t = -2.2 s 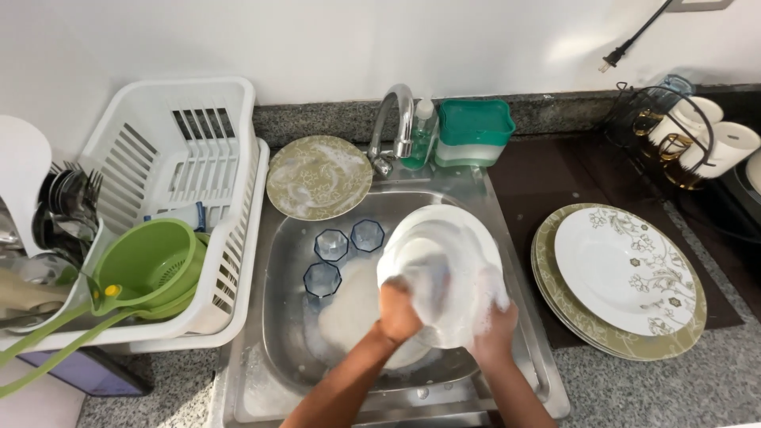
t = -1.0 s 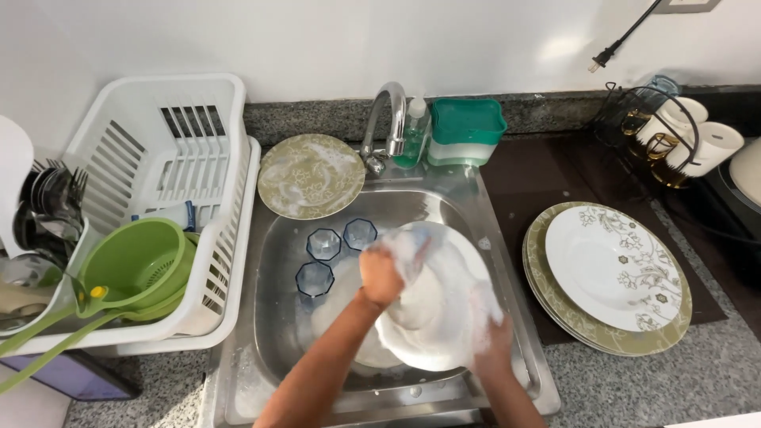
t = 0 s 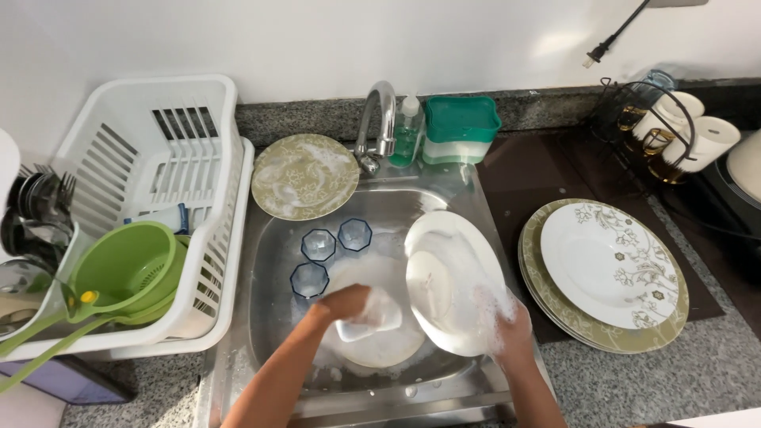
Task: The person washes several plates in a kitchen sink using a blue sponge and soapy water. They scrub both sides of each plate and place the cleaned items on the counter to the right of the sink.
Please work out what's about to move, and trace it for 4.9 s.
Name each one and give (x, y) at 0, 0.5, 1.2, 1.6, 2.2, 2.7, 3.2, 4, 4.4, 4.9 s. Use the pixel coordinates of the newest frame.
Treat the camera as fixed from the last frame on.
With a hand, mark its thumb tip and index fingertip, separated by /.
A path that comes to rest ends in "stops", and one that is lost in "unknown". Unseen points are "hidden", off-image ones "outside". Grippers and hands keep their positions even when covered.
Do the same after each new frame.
white floral-patterned deep plate: (455, 283) (420, 282) (412, 281) (416, 279) (415, 294) (439, 252) (434, 275) (442, 279) (428, 290) (426, 297)
soapy blue sponge: (378, 311) (421, 261) (413, 269) (418, 269) (413, 270) (379, 293) (385, 238) (385, 273) (394, 246) (412, 277)
left hand: (374, 320)/(371, 306) (414, 275)/(422, 246) (413, 293)/(423, 284) (413, 289)/(420, 278) (407, 289)/(412, 271) (384, 299)/(386, 290) (395, 257)/(402, 254) (382, 289)/(385, 271) (389, 265)/(396, 249) (422, 288)/(420, 260)
right hand: (478, 299)/(480, 287) (447, 308)/(447, 296) (445, 302)/(435, 289) (447, 306)/(443, 286) (447, 311)/(442, 295) (490, 253)/(482, 244) (474, 292)/(473, 279) (480, 298)/(478, 286) (460, 310)/(461, 299) (462, 305)/(457, 301)

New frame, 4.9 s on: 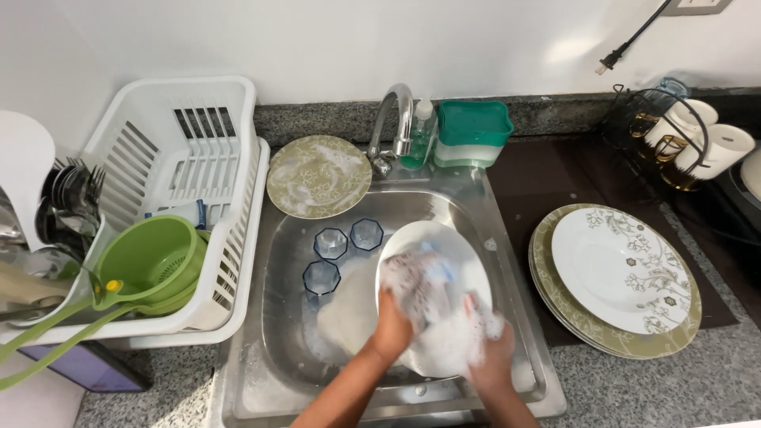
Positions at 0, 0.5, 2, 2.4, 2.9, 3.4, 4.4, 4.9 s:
white floral-patterned deep plate: (435, 298) (445, 289) (487, 265) (492, 283) (482, 287) (444, 285) (450, 279) (433, 283)
soapy blue sponge: (422, 277) (459, 269) (386, 299) (383, 306) (407, 315) (419, 256) (410, 267) (389, 244)
left hand: (432, 288)/(430, 261) (456, 300)/(454, 277) (389, 321)/(401, 313) (399, 323)/(398, 309) (410, 331)/(413, 307) (421, 267)/(421, 268) (403, 278)/(415, 249) (390, 243)/(392, 239)
right hand: (471, 307)/(466, 303) (498, 291)/(475, 311) (539, 260)/(504, 283) (554, 279)/(537, 275) (533, 277)/(510, 286) (499, 273)/(474, 281) (517, 273)/(490, 281) (441, 312)/(445, 302)

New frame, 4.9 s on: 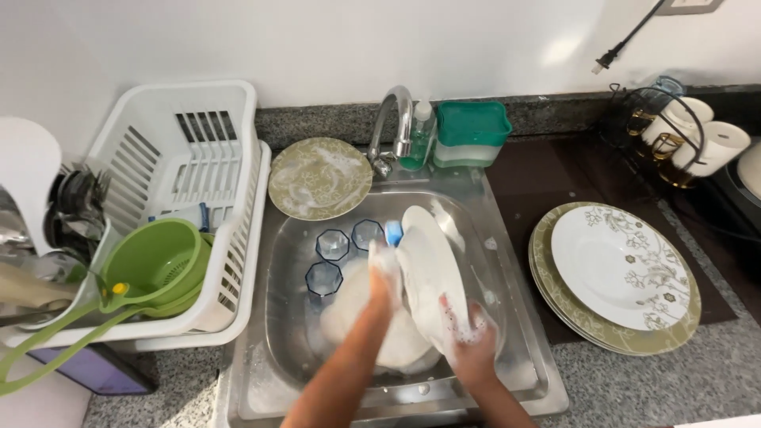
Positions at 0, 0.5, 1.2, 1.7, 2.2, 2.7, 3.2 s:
white floral-patterned deep plate: (433, 283) (414, 283) (428, 310) (435, 326) (439, 308) (449, 301) (461, 299)
soapy blue sponge: (389, 245) (370, 321) (421, 301) (459, 286) (474, 281) (460, 312) (464, 331)
left hand: (390, 244)/(393, 240) (385, 304)/(362, 285) (373, 299)/(365, 299) (461, 319)/(467, 295) (472, 308)/(469, 280) (440, 342)/(436, 332) (463, 350)/(463, 347)
right hand: (441, 311)/(445, 302) (406, 330)/(402, 316) (468, 336)/(465, 315) (495, 368)/(489, 321) (498, 341)/(490, 312) (504, 319)/(505, 308) (512, 324)/(511, 327)

